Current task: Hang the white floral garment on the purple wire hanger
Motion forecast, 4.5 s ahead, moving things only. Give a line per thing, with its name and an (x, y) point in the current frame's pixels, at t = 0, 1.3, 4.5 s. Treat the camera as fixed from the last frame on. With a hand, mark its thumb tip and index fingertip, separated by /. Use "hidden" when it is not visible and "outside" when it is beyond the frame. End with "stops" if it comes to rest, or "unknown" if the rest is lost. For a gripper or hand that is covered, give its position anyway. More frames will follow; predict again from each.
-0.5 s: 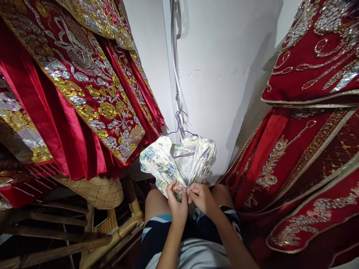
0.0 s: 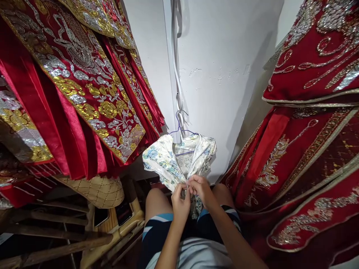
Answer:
white floral garment: (179, 166) (184, 170) (198, 196)
left hand: (189, 189)/(190, 192) (182, 144)/(183, 143) unknown
right hand: (188, 182)/(190, 185) (187, 145)/(190, 148) (199, 182)/(199, 181)

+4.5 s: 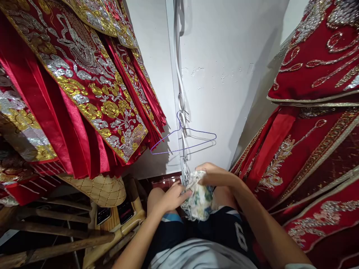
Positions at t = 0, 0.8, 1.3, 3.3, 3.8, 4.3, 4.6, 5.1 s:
white floral garment: (199, 197) (180, 176) (188, 173) (162, 203) (192, 163) (187, 171) (180, 170) (180, 169)
purple wire hanger: (183, 137) (187, 139) (187, 135) (168, 173) (198, 129) (186, 141) stops
right hand: (200, 182)/(200, 181) (198, 154)/(202, 158) (212, 143)/(213, 140) (203, 162)/(199, 165) (235, 140)/(233, 142) (231, 154)/(229, 154) (214, 169)/(212, 171) (191, 176)/(196, 184)

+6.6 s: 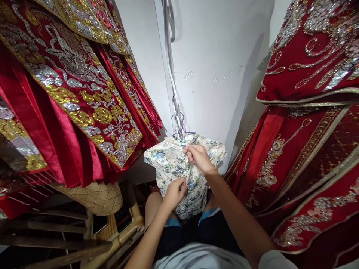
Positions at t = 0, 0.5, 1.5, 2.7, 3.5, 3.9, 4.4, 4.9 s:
white floral garment: (184, 170) (185, 171) (190, 167) (194, 190) (181, 185) (182, 181) (188, 176) (196, 173)
purple wire hanger: (181, 137) (182, 137) (179, 143) (177, 141) (184, 142) (188, 139) stops
left hand: (188, 183)/(187, 186) (184, 148)/(186, 150) (152, 166)/(152, 168) (187, 174)/(195, 173) (159, 183)/(153, 193) (156, 165)/(158, 168) (165, 148)/(168, 145) (165, 147)/(169, 148)
right hand: (188, 147)/(186, 151) (188, 152)/(188, 158) (190, 180)/(189, 188) unknown

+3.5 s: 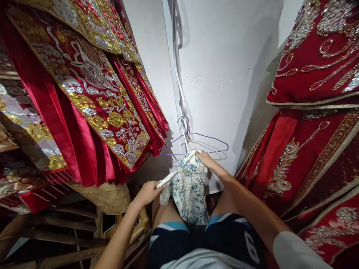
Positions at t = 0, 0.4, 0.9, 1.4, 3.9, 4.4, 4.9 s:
white floral garment: (188, 187) (189, 182) (195, 178) (203, 175) (159, 185) (176, 179) (178, 180)
left hand: (166, 184)/(160, 194) (163, 166)/(165, 169) (172, 149)/(175, 146) (172, 149)/(176, 149) unknown
right hand: (195, 152)/(195, 155) (204, 157)/(207, 161) (217, 149)/(219, 138) (229, 148)/(236, 133) (196, 198)/(192, 167) (207, 186)/(199, 183) (200, 182)/(203, 193)

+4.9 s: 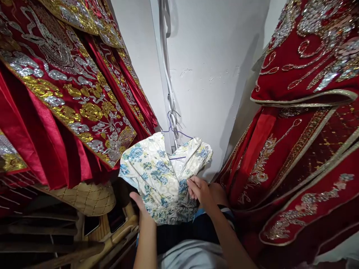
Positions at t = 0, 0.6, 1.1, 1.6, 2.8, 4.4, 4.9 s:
white floral garment: (165, 178) (169, 172) (176, 165) (173, 168) (187, 164) (169, 187) (173, 182)
left hand: (153, 187)/(162, 180) (161, 180)/(155, 177) (185, 187)/(187, 187) (185, 183)/(186, 182) unknown
right hand: (187, 179)/(189, 189) (188, 181)/(192, 193) (182, 180)/(181, 190) (179, 139)/(177, 146) (183, 178)/(182, 185) (188, 158)/(185, 158) (192, 154)/(192, 156)

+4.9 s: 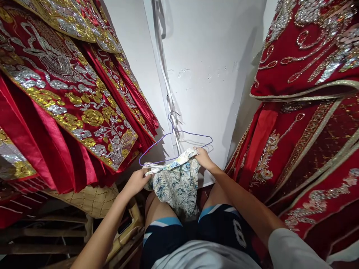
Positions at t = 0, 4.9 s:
white floral garment: (176, 183) (177, 169)
left hand: (153, 174)/(152, 179) (180, 180)/(181, 175)
right hand: (194, 155)/(194, 156) (184, 183)/(192, 188)

